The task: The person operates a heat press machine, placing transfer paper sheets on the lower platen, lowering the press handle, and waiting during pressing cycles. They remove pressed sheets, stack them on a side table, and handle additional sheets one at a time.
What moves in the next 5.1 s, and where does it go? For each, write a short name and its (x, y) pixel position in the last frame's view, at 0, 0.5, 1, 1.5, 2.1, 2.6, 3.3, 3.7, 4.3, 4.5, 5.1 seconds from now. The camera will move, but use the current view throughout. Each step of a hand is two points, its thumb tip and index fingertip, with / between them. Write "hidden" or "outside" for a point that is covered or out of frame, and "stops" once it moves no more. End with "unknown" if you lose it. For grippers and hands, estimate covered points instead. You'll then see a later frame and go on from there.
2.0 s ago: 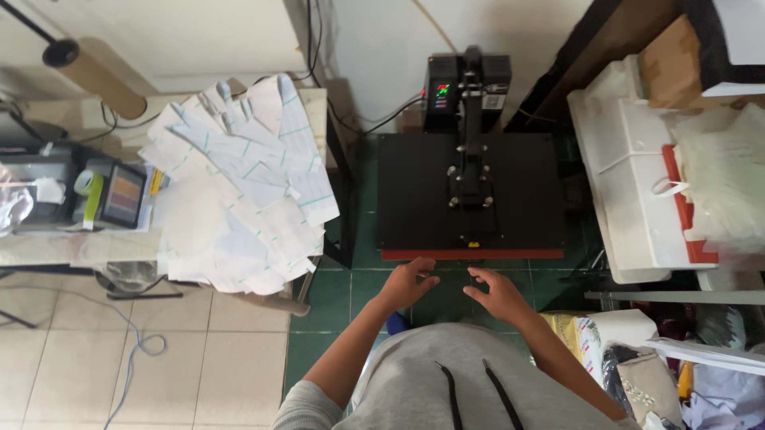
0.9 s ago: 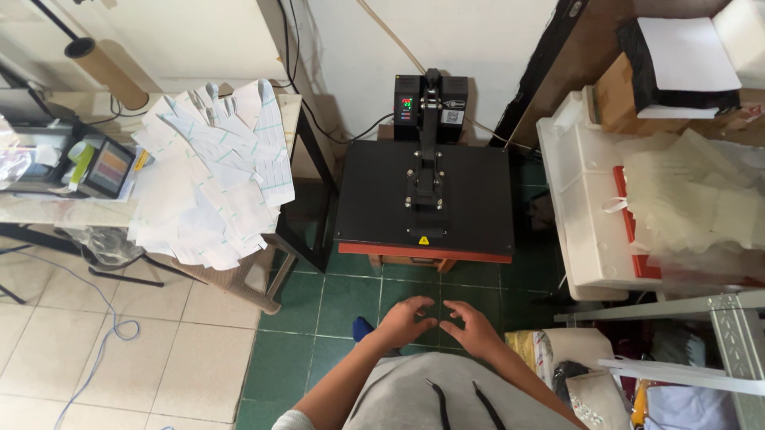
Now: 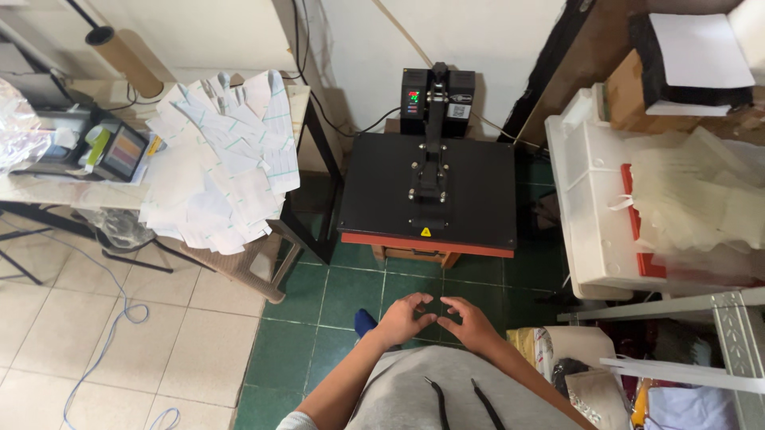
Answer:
left hand: (434, 319)/(429, 299) (440, 319)/(436, 298) (444, 318)/(440, 297) (445, 319)/(441, 298) (429, 289)/(425, 270) (415, 263)/(409, 247) (409, 271)/(405, 256) (412, 274)/(407, 258) stops
right hand: (438, 322)/(440, 298) (447, 320)/(451, 297) (449, 321)/(453, 298) (448, 318)/(452, 294) (466, 286)/(474, 266) (473, 278)/(484, 251) (457, 283)/(466, 259) (456, 288)/(465, 265) (455, 292)/(463, 269) stops

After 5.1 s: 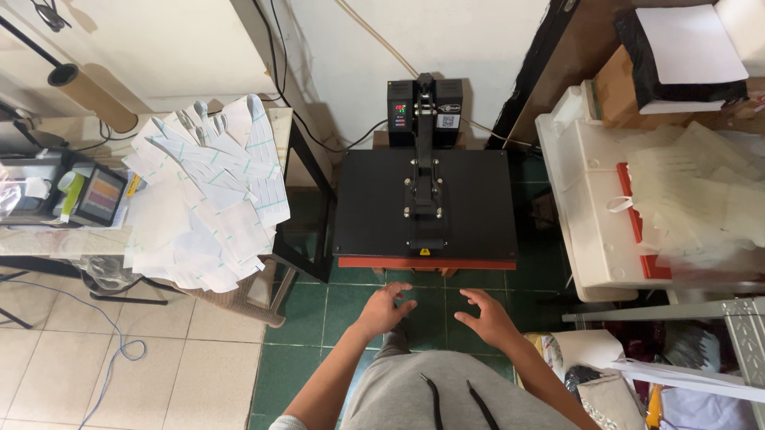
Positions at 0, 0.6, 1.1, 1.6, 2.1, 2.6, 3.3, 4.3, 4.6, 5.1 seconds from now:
left hand: (414, 304)/(408, 287) (415, 304)/(408, 283) (411, 304)/(403, 282) (404, 302)/(397, 284) (409, 282)/(404, 264) (413, 226)/(400, 197) (397, 250)/(401, 230) (413, 232)/(407, 215) (423, 237)/(419, 218) (434, 260)/(411, 231)
right hand: (455, 316)/(461, 290) (455, 314)/(461, 288) (446, 305)/(452, 278) (437, 300)/(442, 274) (433, 280)/(438, 257) (417, 218)/(403, 203) (440, 182)/(379, 200) (455, 265)/(459, 250) (477, 268)/(479, 250) (475, 258)/(475, 223)

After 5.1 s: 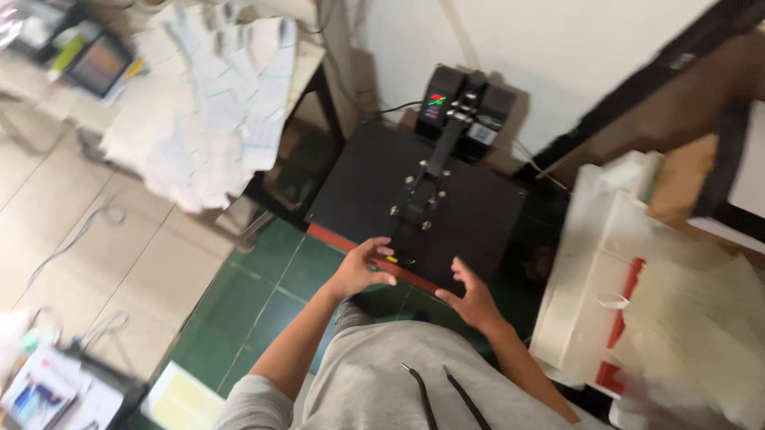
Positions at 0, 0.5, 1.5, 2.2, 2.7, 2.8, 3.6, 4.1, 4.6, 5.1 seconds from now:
left hand: (394, 280)/(388, 239) (381, 240)/(383, 239) (369, 230)/(373, 231) (346, 239)/(353, 237) (298, 213)/(300, 214) (296, 216)/(298, 215) (305, 243)/(309, 237) (347, 260)/(351, 255) (359, 295)/(369, 273) (344, 289)/(353, 258)
right hand: (438, 293)/(458, 257) (426, 246)/(430, 238) (420, 274)/(422, 253) (414, 265)/(418, 251) (407, 249)/(408, 238) (404, 245)/(404, 235) (372, 260)/(382, 240) (399, 309)/(418, 293) (386, 331)/(407, 317) (365, 324)/(388, 304)

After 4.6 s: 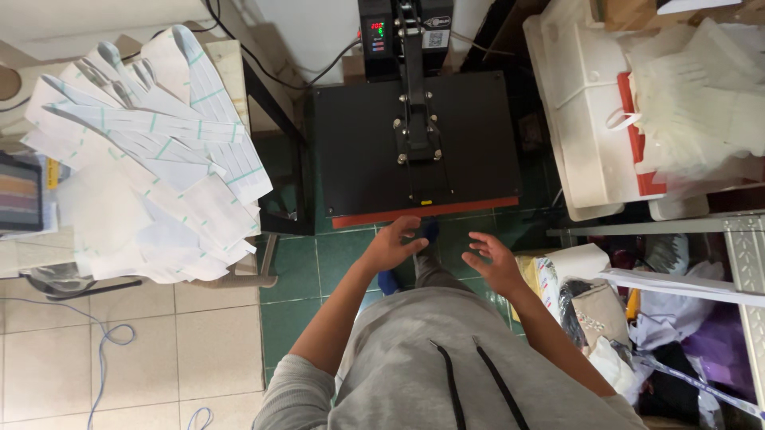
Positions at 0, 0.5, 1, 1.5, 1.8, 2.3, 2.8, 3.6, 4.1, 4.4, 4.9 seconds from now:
left hand: (424, 242)/(416, 220) (407, 246)/(393, 216) (402, 241)/(382, 206) (420, 238)/(408, 205) (423, 237)/(408, 207) (441, 249)/(424, 229) (450, 237)/(437, 209) (443, 238)/(427, 211) (429, 271)/(410, 248) (427, 270)/(403, 246) (437, 262)/(415, 242)
right hand: (464, 256)/(470, 235) (443, 263)/(448, 235) (447, 246)/(455, 216) (469, 246)/(478, 215) (471, 240)/(476, 207) (485, 245)/(488, 217) (491, 237)/(496, 199) (481, 230)/(481, 200) (465, 252)/(463, 223) (456, 253)/(455, 225) (479, 240)/(484, 218)

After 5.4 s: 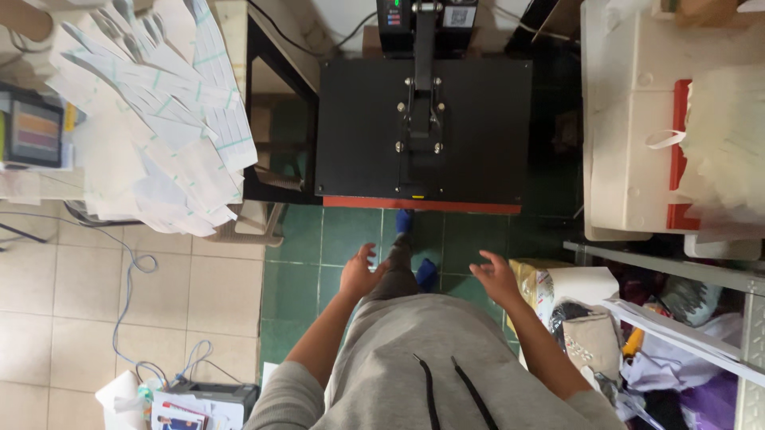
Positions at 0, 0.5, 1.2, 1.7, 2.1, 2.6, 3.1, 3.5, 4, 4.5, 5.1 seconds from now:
black heat press upper platen with handle: (422, 129) (422, 129) (422, 129) (423, 127) (424, 126) (414, 110) (417, 98) stops
red sliding lower platen: (421, 204) (421, 204) (421, 204) (421, 204) (421, 204) (421, 204) (421, 204) (421, 204) (420, 183) (421, 182) (418, 206)
left hand: (391, 262)/(375, 241) (437, 204)/(429, 175) (436, 200)/(434, 205) (437, 200)/(434, 204) (446, 195)/(437, 189) (459, 84)/(458, 37) (479, 12)/outside (433, 243)/(430, 230) (425, 228)/(423, 214) (427, 255)/(426, 238) (429, 289)/(427, 276)
right hand: (465, 262)/(476, 244) (448, 175)/(454, 171) (451, 132)/(436, 164) (444, 124)/(432, 155) (437, 132)/(441, 155) (419, 72)/(435, 29) outside (442, 248)/(454, 223) (465, 295)/(480, 272) (459, 284)/(469, 263) (440, 255)/(454, 240)

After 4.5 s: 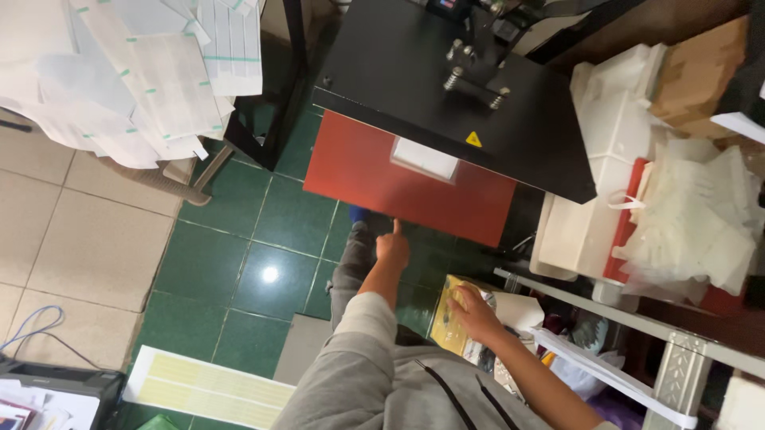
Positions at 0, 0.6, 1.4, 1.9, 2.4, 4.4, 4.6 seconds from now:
red sliding lower platen: (410, 179) (413, 205) stops
plain white paper sheet: hidden hidden (62, 92) (78, 69) (41, 95) (389, 259) (519, 357)
left hand: (401, 257)/(401, 239) (409, 293)/(404, 279) (116, 109)/(97, 111) (94, 75)/(94, 84) (21, 141)/outside (378, 272)/(373, 280) (456, 333)/(480, 319)
right hand: (441, 293)/(450, 274) (436, 261)/(445, 248) (420, 275)/(418, 275) (380, 329)/(385, 334) (386, 330)/(390, 332) (470, 347)/(467, 336) (442, 337)/(446, 318)

